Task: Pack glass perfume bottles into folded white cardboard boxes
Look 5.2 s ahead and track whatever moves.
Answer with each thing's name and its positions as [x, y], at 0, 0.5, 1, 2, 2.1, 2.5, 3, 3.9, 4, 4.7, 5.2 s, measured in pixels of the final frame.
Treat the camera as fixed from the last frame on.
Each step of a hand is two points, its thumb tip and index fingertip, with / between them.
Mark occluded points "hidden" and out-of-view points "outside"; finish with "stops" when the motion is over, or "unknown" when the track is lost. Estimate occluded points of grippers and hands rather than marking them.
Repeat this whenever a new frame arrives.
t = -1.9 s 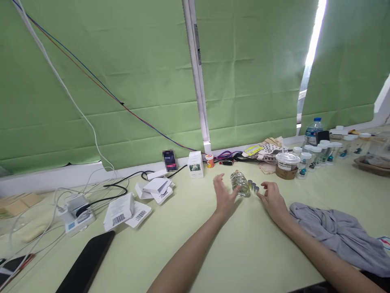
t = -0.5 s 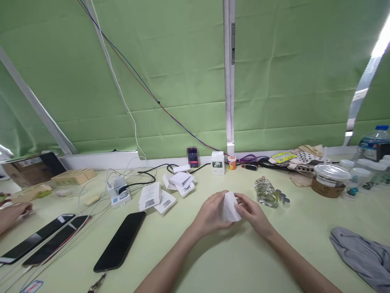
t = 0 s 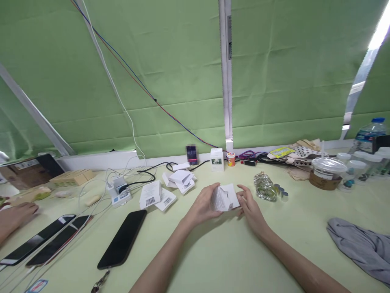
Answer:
white perfume box with green picture: [224, 199] [230, 203] [195, 185] [203, 181] [175, 170] [144, 182] stops
white folded cardboard insert: hidden hidden [238, 203] [238, 203] [236, 204] [235, 204] [236, 202] [174, 174] stops
round glass perfume bottle: hidden hidden [233, 209] hidden hidden hidden [233, 203] [234, 204] [233, 204] [230, 201] [267, 205]
silver bottle cap: hidden hidden [247, 211] hidden hidden hidden hidden [245, 206] [245, 206] [251, 204] [283, 206]
left hand: [222, 211]/[223, 186] [223, 214]/[235, 193] [199, 197]/[198, 171] [194, 177]/[194, 179] [172, 173]/[169, 173] [187, 182]/[181, 172] [227, 201]/[229, 192] [189, 183]/[187, 183] [200, 185]/[200, 186] [239, 213]/[232, 193] [269, 215]/[259, 204]
right hand: [240, 194]/[236, 185] [233, 200]/[236, 207] [251, 192]/[253, 201] [229, 210]/[228, 210] [236, 203]/[236, 206] [236, 209]/[242, 217] [241, 202]/[239, 197] [246, 207]/[243, 208] [246, 207]/[243, 208] [252, 206]/[249, 204] [282, 208]/[284, 209]

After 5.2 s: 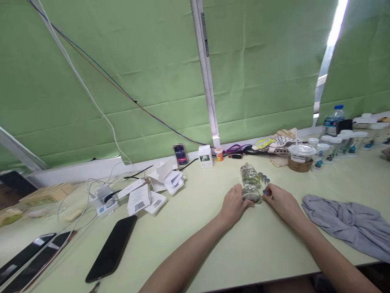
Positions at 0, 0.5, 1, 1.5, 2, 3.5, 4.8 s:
round glass perfume bottle: [251, 194] [253, 185] stops
silver bottle cap: [266, 192] [269, 185] stops
white perfume box with green picture: [205, 157] [205, 157] [204, 155] [207, 185] [216, 200] [186, 191] [175, 180]
left hand: [254, 202]/[245, 194] [255, 192]/[243, 180] [212, 162]/[198, 159] [215, 192]/[203, 189] [226, 213]/[217, 187] [188, 200]/[191, 177] [171, 180]/[167, 182]
right hand: [265, 195]/[267, 195] [275, 188]/[271, 183] [244, 205]/[238, 206] [230, 197]/[230, 185] [230, 194]/[221, 191] [236, 199]/[239, 203] [215, 202]/[214, 197]

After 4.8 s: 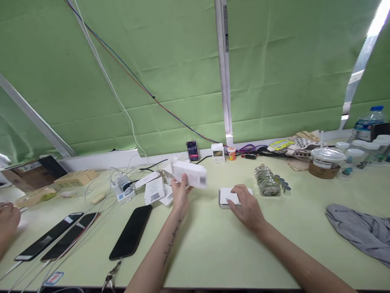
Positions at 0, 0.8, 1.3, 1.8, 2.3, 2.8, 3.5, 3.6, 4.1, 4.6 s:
white perfume box with green picture: [190, 173] [170, 178] stops
white folded cardboard insert: [233, 197] [231, 201] [235, 197] [228, 197] [194, 193] stops
round glass perfume bottle: hidden hidden [229, 198] [216, 190] [215, 193] [214, 195] [236, 195] [245, 196] [270, 191] [269, 194]
silver bottle cap with dark interior: hidden hidden [241, 208] [233, 199] [226, 191] [241, 194] [268, 205] [276, 204] [291, 192] [291, 193]
left hand: [186, 174]/[182, 175] [222, 197]/[219, 194] [229, 206]/[229, 183] [219, 200]/[216, 177] [219, 201]/[218, 185] [219, 200]/[216, 194] [245, 203]/[232, 193] [255, 204]/[241, 194] [271, 196]/[262, 189] [239, 182]/[237, 175]
right hand: [229, 199]/[229, 194] [235, 211]/[234, 197] [243, 182]/[242, 185] [235, 183]/[234, 187] [222, 188]/[226, 193] [239, 195]/[232, 190] [268, 208]/[264, 204] [276, 208]/[273, 203] [292, 196]/[291, 190] [260, 229]/[256, 234]

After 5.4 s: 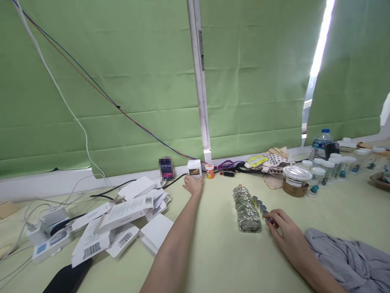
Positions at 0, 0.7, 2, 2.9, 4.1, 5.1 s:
silver bottle cap with dark interior: [271, 221] hidden [277, 232] stops
white perfume box with brown picture: [194, 169] [196, 176] [201, 228] [181, 228] [189, 230] [191, 229]
left hand: [202, 176]/[188, 173] [200, 183]/[196, 179] [205, 240]/[197, 214] [176, 242]/[182, 214] [182, 241]/[188, 214] [185, 242]/[190, 216]
right hand: [269, 219]/[265, 219] [275, 227]/[269, 219] [219, 219]/[213, 212] [215, 231]/[219, 232] [210, 229]/[210, 236] [209, 229]/[208, 229]

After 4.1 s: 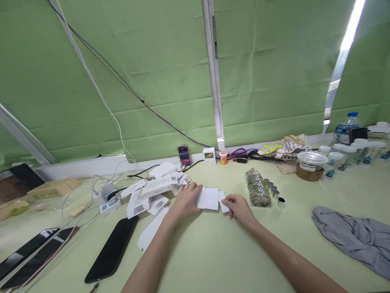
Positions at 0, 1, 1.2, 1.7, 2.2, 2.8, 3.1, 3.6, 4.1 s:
white perfume box with brown picture: [206, 199] [207, 198] [210, 199] [195, 191] [198, 182] [204, 190] [206, 190] [207, 191] [204, 188]
white folded cardboard insert: hidden hidden hidden [218, 198] [219, 202] [217, 207] stops
left hand: [200, 208]/[204, 188] [203, 208]/[206, 190] [205, 209]/[208, 190] [195, 201]/[197, 182] [204, 188]/[192, 173] [191, 180]/[201, 185] [195, 182]/[202, 186] [199, 184]/[204, 187] [198, 184]/[199, 186]
right hand: [223, 200]/[223, 206] [222, 199]/[221, 200] [221, 195]/[223, 193] [227, 195]/[228, 199] [227, 194]/[230, 199] [219, 202]/[215, 190] [219, 200]/[218, 189] [220, 198]/[221, 192] [212, 208]/[213, 203]

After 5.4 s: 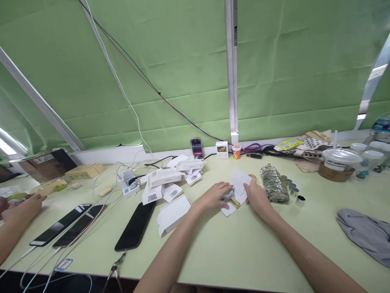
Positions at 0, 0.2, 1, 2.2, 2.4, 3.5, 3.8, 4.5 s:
white folded cardboard insert: [236, 193] [235, 193] [221, 196] stops
round glass perfume bottle with gold neck: [227, 195] [223, 194] [211, 182] [216, 189] [216, 190] [208, 182] [213, 182] [273, 207]
gold bottle cap: [235, 202] [233, 199] [208, 168] [242, 188] [249, 198] [305, 214] [303, 213] [301, 211]
small white cardboard scrap: hidden hidden [260, 147] [270, 155] stops
left hand: [229, 206]/[233, 188] [227, 204]/[228, 187] [213, 175]/[212, 175] [225, 185]/[223, 185] [225, 186]/[222, 186] [213, 177]/[207, 178] [225, 184]/[213, 176] [288, 207]/[272, 203]
right hand: [246, 183]/[246, 178] [245, 187]/[245, 190] [256, 155]/[255, 157] [239, 182]/[236, 187] [248, 196]/[245, 197] [224, 172]/[225, 167] [265, 184]/[262, 186] [301, 208]/[297, 209]

